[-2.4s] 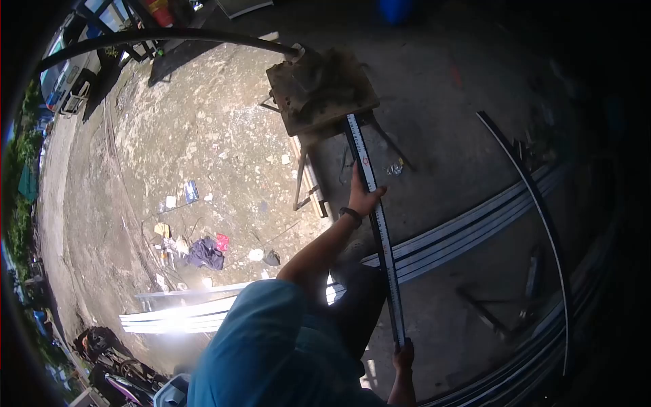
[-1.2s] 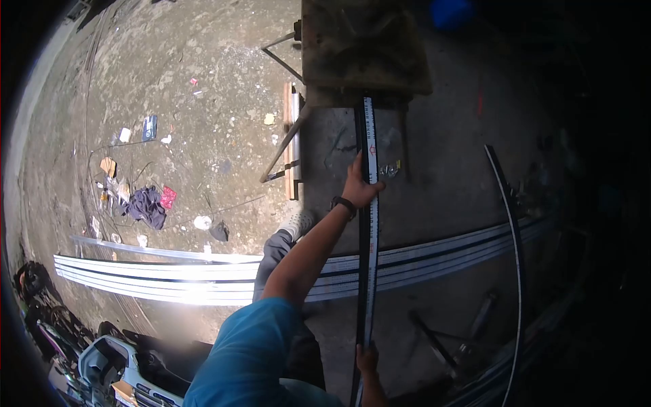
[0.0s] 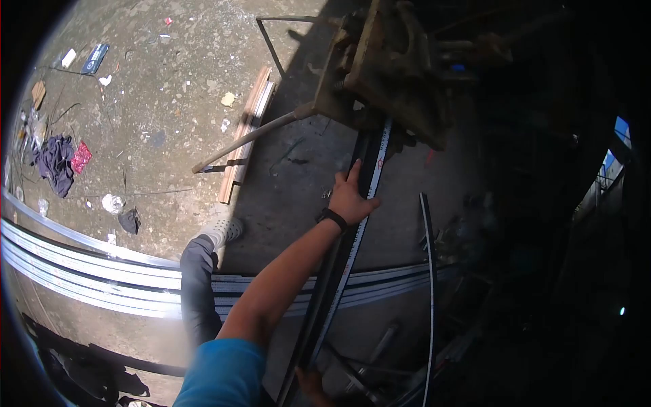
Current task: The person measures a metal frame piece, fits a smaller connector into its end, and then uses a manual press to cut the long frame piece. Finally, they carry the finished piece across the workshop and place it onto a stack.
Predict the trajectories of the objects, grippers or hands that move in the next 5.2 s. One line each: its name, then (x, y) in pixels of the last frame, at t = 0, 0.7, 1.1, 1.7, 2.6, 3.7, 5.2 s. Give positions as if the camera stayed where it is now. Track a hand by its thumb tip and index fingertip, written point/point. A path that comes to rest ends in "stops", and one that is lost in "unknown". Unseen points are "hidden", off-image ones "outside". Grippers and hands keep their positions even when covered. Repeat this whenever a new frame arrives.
long black aluminium frame profile: (336, 275) (335, 271) (336, 265) (336, 258) (333, 260) (339, 251) (335, 246)
left hand: (376, 200)/(355, 158) (382, 185)/(355, 143) (386, 160)/(363, 128) (341, 262)/(336, 259) (338, 268)/(333, 267) (342, 267)/(339, 267) (342, 257)/(338, 259)
right hand: (297, 368)/(302, 364) (294, 369)/(300, 362) (294, 369)/(303, 361) (385, 138)/(365, 139) (384, 147)/(361, 147) (384, 142)/(364, 142) (387, 127)/(367, 126)

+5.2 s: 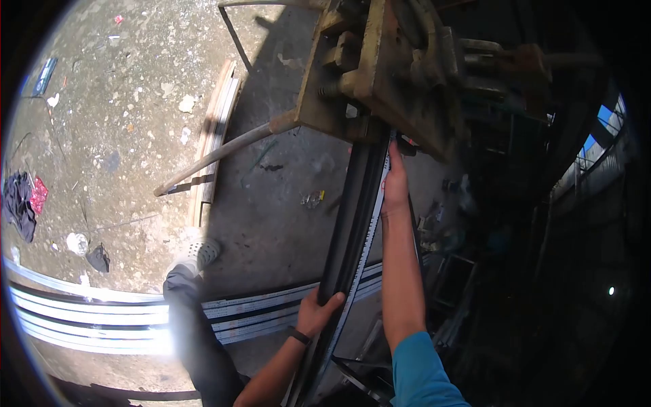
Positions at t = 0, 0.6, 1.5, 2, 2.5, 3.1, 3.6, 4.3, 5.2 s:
long black aluminium frame profile: (336, 290) (349, 313) (334, 288) (360, 227) (390, 261) (417, 371) (390, 351) (441, 348) (460, 347)
long metal press lever: hidden hidden hidden hidden hidden outside outside hidden (609, 220)
left hand: (342, 295)/(335, 292) (323, 314)/(295, 258) unknown
right hand: (393, 142)/(366, 139) (394, 142)/(371, 132) (393, 132)/(369, 119) (398, 137)/(375, 126) (393, 139)/(383, 125) (395, 137)/(375, 127) (385, 146)/(381, 134) (442, 282)/(438, 258) (485, 281)/(469, 278)

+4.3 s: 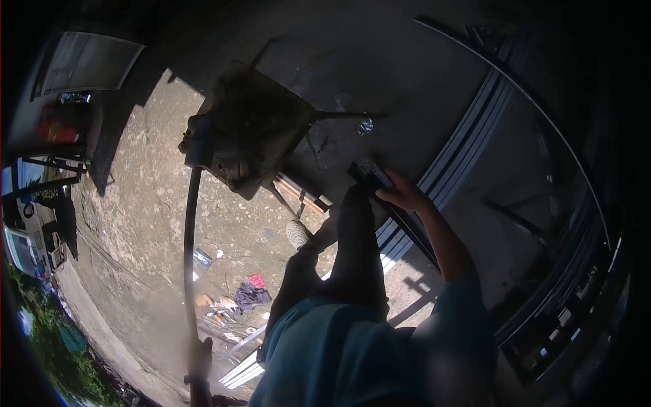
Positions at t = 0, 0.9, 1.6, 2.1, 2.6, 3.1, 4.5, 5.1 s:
long black aluminium frame profile: (422, 239) (541, 191) (560, 119) (529, 128) (534, 120) (574, 112) (583, 136) (575, 120)
short black aluminium connector piece: hidden (470, 37) (470, 37) (470, 37) (480, 37) (518, 10) (591, 68) (589, 68)
long metal press lever: (190, 254) (254, 103) hidden hidden hidden hidden hidden hidden
left hand: (208, 341)/(202, 347) (414, 74)/(408, 52) (491, 31)/(486, 29) (477, 43)/(474, 45) (479, 36)/(479, 37) outside/(516, 1) unknown
right hand: (379, 193)/(376, 169) (504, 103)/(492, 104) (538, 69)/(528, 72) (514, 72)/(505, 79) (522, 68)/(515, 73) (549, 60)/(545, 65) (566, 64)/(558, 66) (564, 65)/(556, 64)

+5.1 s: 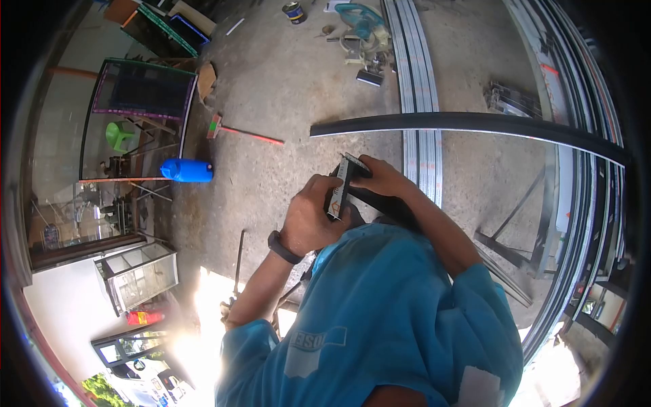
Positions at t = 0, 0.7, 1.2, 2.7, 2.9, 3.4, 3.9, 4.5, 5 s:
long black aluminium frame profile: (417, 224) (456, 237) (457, 239) (453, 237) (451, 236) (460, 241) (456, 239) (450, 236) (459, 245)
short black aluminium connector piece: (344, 185) (348, 192) (330, 187) (335, 179) (333, 178) (335, 179) (334, 175) (339, 159) (343, 166)
left hand: (342, 209)/(341, 181) (349, 219)/(357, 163) (322, 195)/(330, 164) (344, 181)/(348, 153) (344, 180)/(348, 155) (343, 181)/(345, 156) (339, 178)/(342, 153) (340, 176)/(342, 147) (341, 189)/(328, 153)
right hand: (351, 182)/(357, 170) (355, 159)/(353, 166) (354, 158)/(352, 163) (353, 154)/(349, 159) (356, 157)/(349, 161) (356, 163)/(358, 162) (354, 159)/(352, 159) (351, 157)/(349, 164) (352, 161)/(350, 164)

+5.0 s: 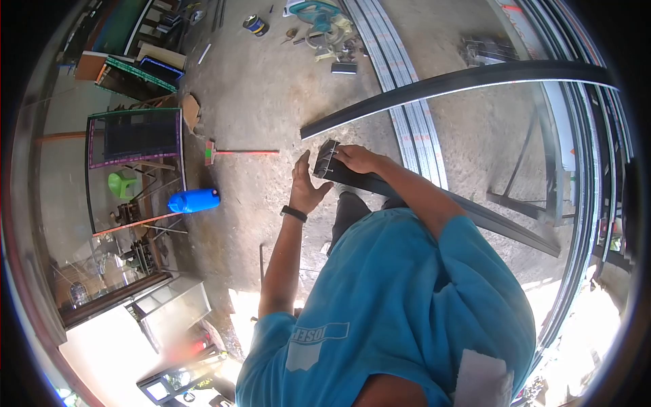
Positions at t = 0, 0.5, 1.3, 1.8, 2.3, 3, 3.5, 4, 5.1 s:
short black aluminium connector piece: (327, 159) (325, 167) (324, 171) (324, 171) (323, 170) (322, 169) (323, 168) (323, 167) (321, 174)
left hand: (330, 182)/(307, 151) (332, 254)/(324, 247) (331, 233)/(323, 226) (331, 241)/(324, 235) (330, 239)/(325, 232) (331, 236)/(324, 229) (330, 233)/(323, 226) (335, 185)/(307, 162) (331, 173)/(313, 153)

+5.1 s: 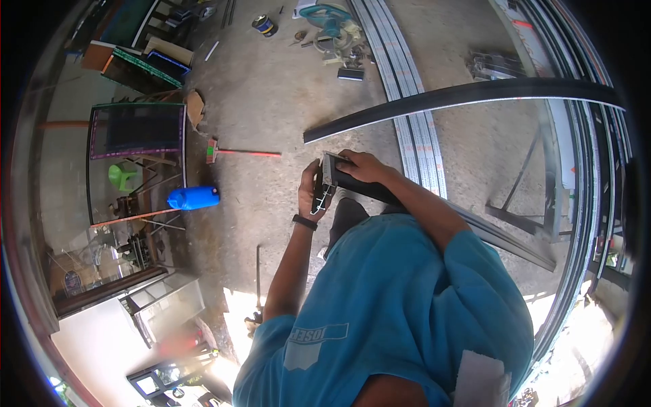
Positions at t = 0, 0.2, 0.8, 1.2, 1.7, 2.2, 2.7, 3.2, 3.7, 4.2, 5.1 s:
long black aluminium frame profile: (466, 218) (466, 219) (466, 222) (455, 218) (454, 217) (373, 191) (261, 157) (274, 151) (356, 77) (426, 51) (394, 53)
short black aluminium connector piece: (324, 182) (325, 182) (264, 194) (315, 171) (306, 164) (242, 154) (205, 149) (220, 135) (236, 122) (282, 121) (325, 101)
left hand: (334, 182)/(318, 161) (332, 182)/(315, 160) (291, 184)/(282, 174) (323, 177)/(322, 172) (338, 176)/(333, 164) (158, 135)/(158, 125) (196, 155)/(200, 138) (176, 142)/(179, 127) (232, 128)/(231, 115) (280, 120)/(278, 120) (321, 108)/(315, 105)
right hand: (339, 166)/(341, 157) (340, 167)/(341, 157) (340, 167)/(344, 161) (360, 172)/(363, 169) (498, 234)/(485, 241) (465, 225)/(457, 215) (293, 167)/(296, 165) (218, 143)/(220, 142) (303, 101)/(305, 100) (400, 76)/(402, 75) (389, 78)/(394, 77)

